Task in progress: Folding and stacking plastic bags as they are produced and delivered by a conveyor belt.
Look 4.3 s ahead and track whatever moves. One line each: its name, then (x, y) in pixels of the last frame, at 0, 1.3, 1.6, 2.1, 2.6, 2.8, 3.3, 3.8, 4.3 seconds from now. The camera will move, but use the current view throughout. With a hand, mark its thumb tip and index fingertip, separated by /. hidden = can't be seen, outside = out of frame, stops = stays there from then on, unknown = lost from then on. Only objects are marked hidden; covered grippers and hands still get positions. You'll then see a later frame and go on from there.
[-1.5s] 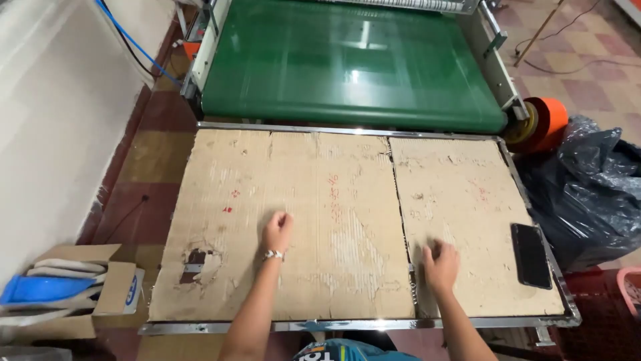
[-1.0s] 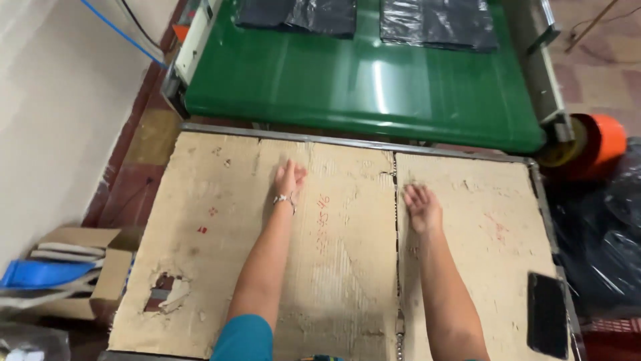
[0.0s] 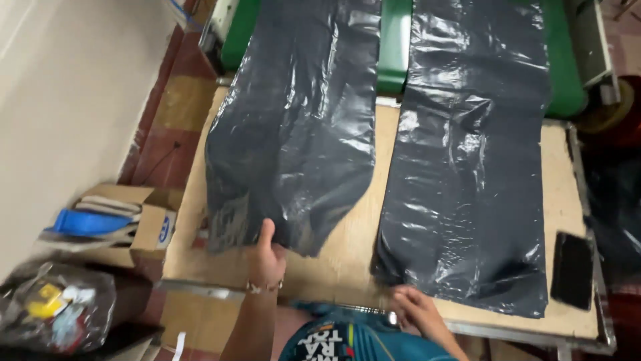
black plastic bag: (298, 120) (298, 173) (293, 179) (297, 178) (297, 206) (302, 216) (293, 226) (298, 230) (309, 246)
left hand: (280, 241)/(266, 220) (231, 241)/(225, 242) (251, 240)/(226, 227) (332, 196)/(318, 172) (214, 164)/(253, 169) (215, 173)/(240, 177) (302, 215)/(296, 192) (246, 271)/(237, 272) (247, 230)/(257, 221)
right hand: (397, 295)/(392, 294) (366, 237)/(382, 219) (371, 222)/(387, 201) (347, 124)/(361, 93) (363, 208)/(354, 211) (363, 235)/(353, 240) (280, 217)/(289, 187) (276, 276)/(277, 237) (325, 284)/(318, 289)

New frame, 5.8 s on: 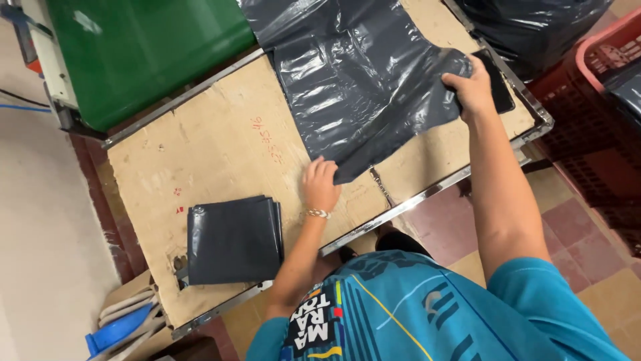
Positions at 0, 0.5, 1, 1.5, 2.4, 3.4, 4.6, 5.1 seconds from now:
black plastic bag: (356, 75) (370, 140) (343, 108) (347, 109) (364, 136) (366, 131) (390, 124) (390, 124)
left hand: (332, 181)/(337, 168) (342, 255)/(344, 257) (235, 60)/(261, 74) (295, 89)/(276, 74) (255, 119)/(256, 122) (333, 143)/(302, 126) (329, 99)/(350, 130) (337, 129)/(330, 131)
right hand: (444, 76)/(456, 55) (573, 172)/(558, 136) (374, 11)/(375, 10) (363, 25)/(378, 3) (429, 106)/(425, 106) (381, 104)/(390, 78) (417, 153)/(411, 155) (417, 133)/(419, 147)

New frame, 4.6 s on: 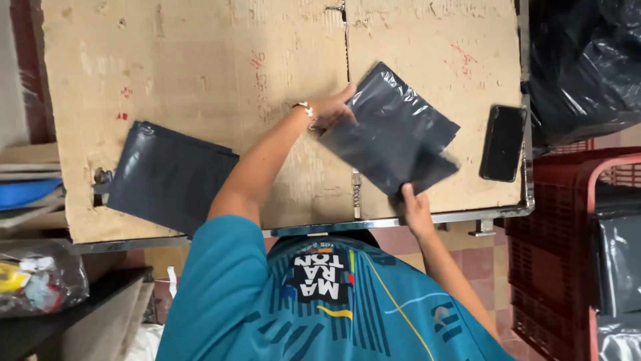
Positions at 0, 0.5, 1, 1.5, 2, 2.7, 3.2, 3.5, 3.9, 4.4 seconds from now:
black plastic bag: (168, 178) (168, 178) (168, 178) (188, 177) (194, 186) (403, 128) (404, 131) (396, 132) (395, 138) (620, 301)
black plastic bag: (396, 132) (395, 132) (395, 128) (398, 131) (398, 131) (398, 131) (397, 137) (387, 137) (387, 139) (586, 320)
left hand: (350, 82)/(355, 127) (342, 119)/(334, 118) (336, 122)/(328, 118) (121, 162)/(104, 169) (138, 168)/(136, 176) (353, 101)/(349, 101) (380, 113)/(368, 88) (381, 122)/(371, 91) (390, 103)/(380, 80) outside
right hand: (407, 185)/(400, 181) (417, 162)/(410, 174) (413, 173)/(428, 172) (290, 202)/(296, 192) (234, 203)/(252, 179) (447, 150)/(459, 138) (413, 155)/(442, 130) (371, 176)/(395, 141) (407, 163)/(442, 127) outside

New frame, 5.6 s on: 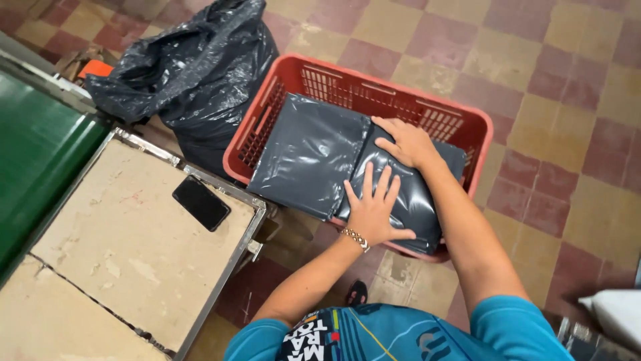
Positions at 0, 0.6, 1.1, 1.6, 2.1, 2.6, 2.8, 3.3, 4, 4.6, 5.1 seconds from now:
black plastic bag: (401, 191) (371, 199) (371, 199) hidden hidden hidden hidden hidden hidden hidden hidden
black plastic bag: (401, 196) (376, 218) hidden hidden hidden hidden hidden hidden hidden hidden hidden
black plastic bag: hidden hidden hidden hidden hidden outside outside outside (65, 244) stops
left hand: (414, 239)/(398, 178) (368, 273)/(365, 239) outside outside outside outside outside outside outside outside outside
right hand: (376, 140)/(373, 120) (365, 132)/(380, 102) (158, 319)/(154, 295) (137, 331)/(135, 308) (117, 292)/(126, 283) (52, 247)/(57, 244) (38, 243)/(43, 241) (28, 230)/(44, 235) outside outside outside

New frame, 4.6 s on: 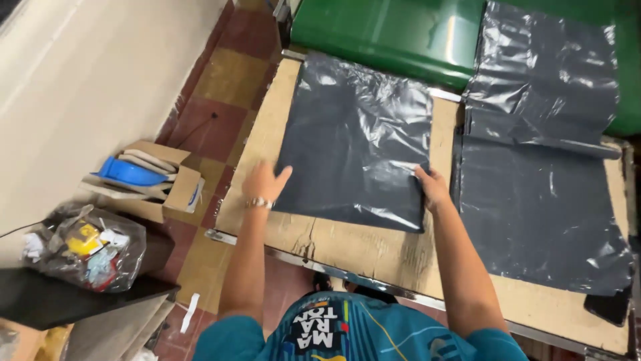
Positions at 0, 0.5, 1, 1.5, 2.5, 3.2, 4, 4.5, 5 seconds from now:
black plastic bag: (356, 142) (353, 145) (351, 150) (353, 150) (348, 193) (348, 206) (339, 204) (329, 202) (329, 202)
black plastic bag: (541, 150) (541, 150) (541, 150) (541, 150) (541, 150) (541, 150) (541, 150) (540, 186) (546, 189)
left hand: (294, 168)/(275, 170) (278, 210)/(270, 211) (374, 178)/(367, 149) (345, 137)/(357, 138) (359, 182)/(357, 158) (306, 258)/(299, 254) (305, 186)/(297, 183) (463, 232)/(490, 228) (469, 235)/(487, 227)
right hand: (412, 166)/(417, 166) (414, 216)/(421, 217) (407, 137)/(434, 130) (404, 101)/(409, 96) (335, 184)/(347, 155) (318, 267)/(321, 234) (433, 250)/(426, 245) (597, 229)/(629, 224) (613, 248)/(637, 221)

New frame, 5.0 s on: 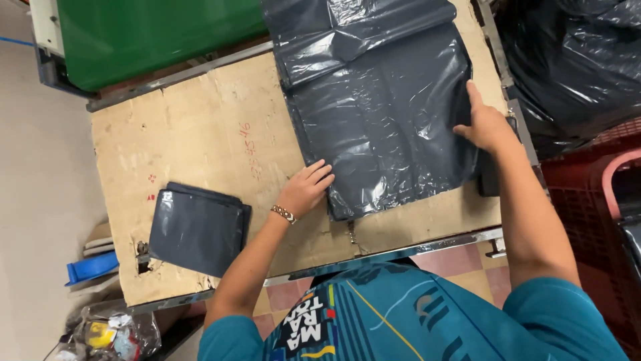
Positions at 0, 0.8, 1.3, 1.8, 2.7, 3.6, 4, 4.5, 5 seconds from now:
black plastic bag: (376, 100) (288, 220) (328, 171) (330, 121) (334, 160) (335, 191) (382, 183) (387, 175) (308, 226)
left hand: (325, 191)/(335, 176) (280, 316)/(274, 310) (223, 157)/(224, 125) (264, 122)/(250, 116) (241, 116)/(274, 120) (332, 239)/(325, 237) (344, 140)/(355, 172) (358, 149)/(347, 145) (232, 265)/(219, 256)
right hand: (457, 130)/(471, 86) (502, 290)/(484, 226) (455, 110)/(456, 96) (387, 46)/(404, 33) (414, 158)/(415, 151) (335, 241)/(324, 214) (405, 224)/(399, 219) (424, 204)/(414, 209) (335, 233)/(338, 215)

